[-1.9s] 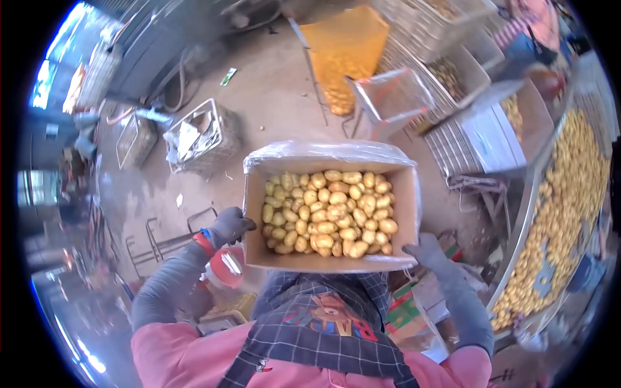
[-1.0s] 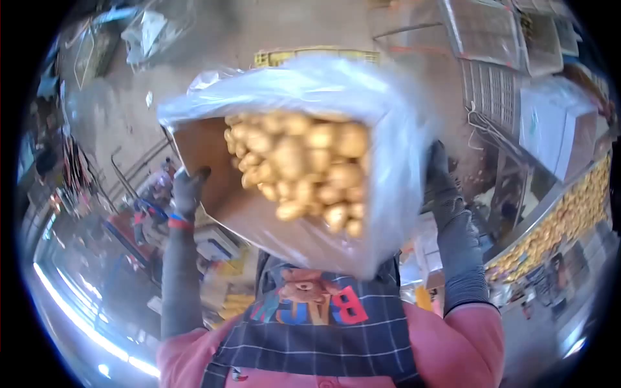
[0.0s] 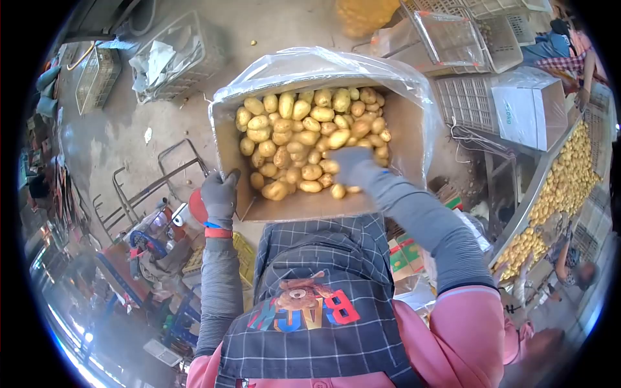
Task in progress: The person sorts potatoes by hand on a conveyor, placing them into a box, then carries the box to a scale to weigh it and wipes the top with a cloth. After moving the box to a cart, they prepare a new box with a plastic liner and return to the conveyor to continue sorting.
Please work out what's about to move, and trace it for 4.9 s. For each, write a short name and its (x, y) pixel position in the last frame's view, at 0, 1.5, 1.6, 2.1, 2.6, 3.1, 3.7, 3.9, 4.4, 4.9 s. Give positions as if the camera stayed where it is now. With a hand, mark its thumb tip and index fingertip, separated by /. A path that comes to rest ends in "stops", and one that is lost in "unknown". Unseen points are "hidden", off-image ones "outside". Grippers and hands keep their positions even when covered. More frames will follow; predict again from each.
clear plastic liner of the potato box: (320, 66) (324, 66) (323, 67) (317, 60) (303, 66) (301, 82) (308, 71) (302, 73) (313, 90) (284, 81)
left hand: (236, 172)/(233, 177) (238, 171)/(235, 174) (236, 171)/(233, 173) (239, 171)/(234, 177) (243, 189)/(236, 189) (249, 193)/(247, 190) (241, 188)/(240, 187) (244, 187)/(239, 181) (246, 194)/(239, 193) (231, 196)/(228, 195)
right hand: (338, 176)/(334, 164) (400, 138)/(368, 170) (361, 163)/(363, 149) (253, 321)/(233, 303) (410, 156)/(429, 136) (409, 151)/(431, 133) (283, 216)/(273, 202) (357, 130)/(350, 101) (409, 112)/(392, 112) (389, 105)/(383, 105)

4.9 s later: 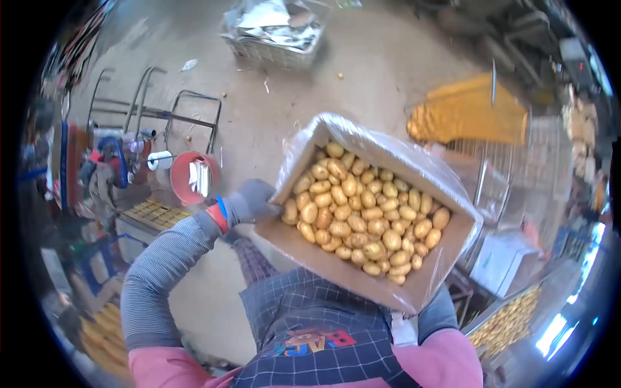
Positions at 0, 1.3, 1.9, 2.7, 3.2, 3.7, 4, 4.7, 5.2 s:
cardboard box of potatoes: (367, 213) (272, 212) (272, 212) (268, 217) (260, 223) (263, 228) (263, 220) (279, 201) (280, 204)
clear plastic liner of the potato box: (398, 155) (206, 190) (206, 190) (239, 262) (242, 260) (246, 262) (243, 262) (226, 169) (233, 170)
brown-grey cloth: hidden (296, 8) outside (267, 197) (287, 235) (300, 231) (262, 178) outside outside
left hand: (281, 210)/(272, 203) (262, 323)/(261, 312) (287, 338)/(289, 324) (269, 295)/(254, 288) (266, 301)/(247, 290) (266, 303)/(246, 289) (266, 300)/(248, 288) (274, 297)/(255, 284) (274, 297)/(258, 284)
right hand: (435, 219)/(426, 214) (318, 30)/outside unknown

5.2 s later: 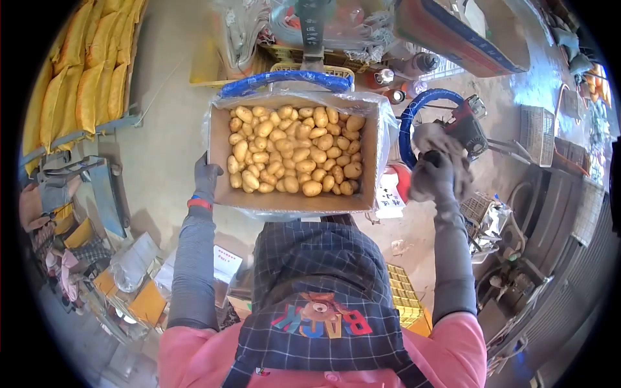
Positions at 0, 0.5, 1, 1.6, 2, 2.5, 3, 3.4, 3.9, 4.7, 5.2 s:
clear plastic liner of the potato box: (296, 97) (300, 100) (305, 96) (303, 98) (303, 98) (303, 98) (303, 98) (303, 98) (303, 98) (277, 142) (297, 147)
handful of potatoes: hidden hidden hidden hidden (263, 151) (246, 243) (246, 281) (199, 358) (261, 374) hidden hidden
left hand: (219, 171)/(221, 152) (218, 169)/(220, 151) (218, 170)/(220, 150) (286, 149)/(283, 133) (271, 160)/(268, 149) (261, 250)/(260, 219) (218, 278)/(242, 266) (193, 351)/(186, 346) (269, 366)/(268, 358) (202, 208)/(225, 199) (202, 216)/(202, 208)
right hand: (429, 162)/(430, 155) (487, 168)/(488, 162) (474, 177)/(475, 171) (344, 171)/(346, 166) (334, 175)/(333, 164) (266, 185)/(268, 162) (360, 232)/(354, 218) (311, 287)/(306, 281) (258, 350)/(258, 343) (240, 198)/(245, 185) (356, 134)/(347, 123)

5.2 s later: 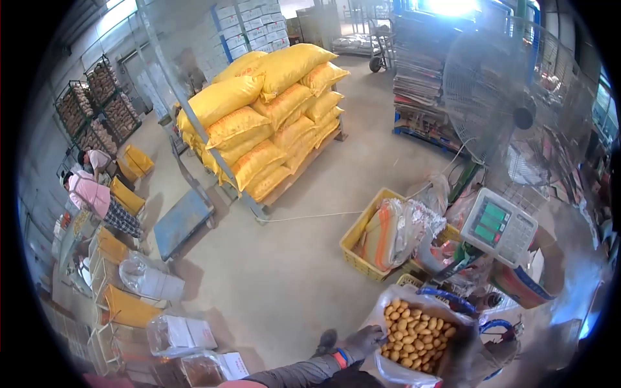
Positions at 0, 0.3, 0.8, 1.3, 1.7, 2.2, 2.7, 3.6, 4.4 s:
cardboard box of potatoes: (419, 338) (419, 338) (419, 338) (419, 338) (419, 338) (410, 335) (409, 319) (219, 230) (178, 198)
clear plastic liner of the potato box: (393, 335) (394, 332) (410, 332) (403, 345) (395, 348) (402, 344) (414, 327) (271, 254) (207, 219)
left hand: (385, 340)/(382, 336) (408, 356)/(410, 349) (400, 361)/(407, 348) (397, 370)/(401, 357) (392, 349)/(392, 347) (392, 358)/(393, 352) (370, 319)/(363, 316) (186, 246)/(186, 250) (165, 215)/(164, 219)
right hand: (473, 328)/(470, 323) (508, 357)/(505, 354) (412, 329)/(417, 330) (449, 318)/(453, 313) (408, 360)/(405, 358) outside (454, 346)/(457, 343) (253, 221)/(258, 217) (188, 187)/(191, 187)

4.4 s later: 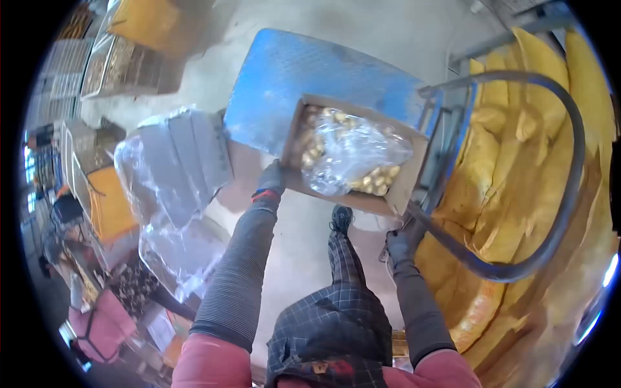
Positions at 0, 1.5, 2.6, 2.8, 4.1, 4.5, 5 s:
cardboard box of potatoes: (353, 155) (355, 112) stops
empty white box with plastic liner: (184, 254) (180, 253) (142, 283) (100, 292) (76, 253) hidden hidden
empty white box with plastic liner: hidden hidden (242, 321) (242, 327) (132, 335) (85, 339) (106, 324)
left hand: (283, 170)/(276, 162) (222, 327)/(227, 321) (263, 342)/(270, 340) (271, 355)/(274, 353) outside/(165, 386) (115, 364)/(115, 361) (122, 365)/(123, 363)
right hand: (387, 230)/(387, 239) (195, 292)/(191, 284) (130, 341)/(126, 327) (114, 370)/(101, 354) (93, 331)/(86, 319) unknown

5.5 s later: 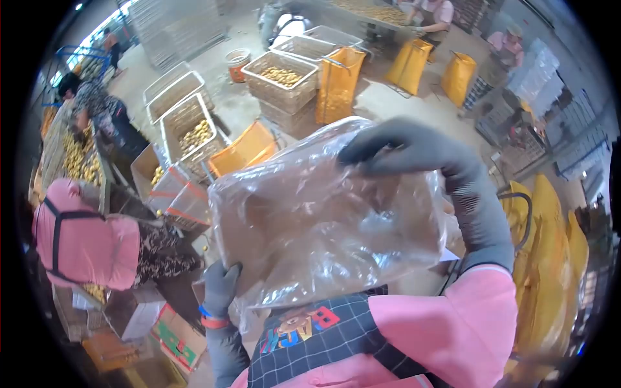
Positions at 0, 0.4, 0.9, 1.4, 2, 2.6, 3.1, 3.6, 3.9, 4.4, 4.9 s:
empty white box with plastic liner: (325, 223) (343, 223) (363, 230) (363, 230) (335, 235) (330, 237) (299, 181) (303, 179) (312, 171) (214, 238) (227, 359)
thin rubber band: hidden hidden (403, 171) (379, 204) (339, 198) (325, 201) (304, 121) hidden hidden hidden hidden
left hand: (237, 267)/(237, 269) (237, 254)/(238, 254) (226, 301)/(250, 277) (107, 176)/(105, 154) (233, 180)/(234, 188) (253, 298)/(256, 288) (220, 256)/(218, 246) (232, 252)/(227, 243) (228, 226)/(230, 225) (206, 327)/(201, 321) (256, 375)/(262, 373)
right hand: (377, 169)/(356, 155) (429, 166)/(420, 163) (458, 180)/(442, 126) (496, 233)/(484, 220) (435, 181)/(432, 179) (413, 268)/(398, 267) (410, 240)/(394, 232) (416, 213)/(403, 210) (417, 199)/(409, 196) (290, 233)/(283, 194) (265, 315)/(257, 305)

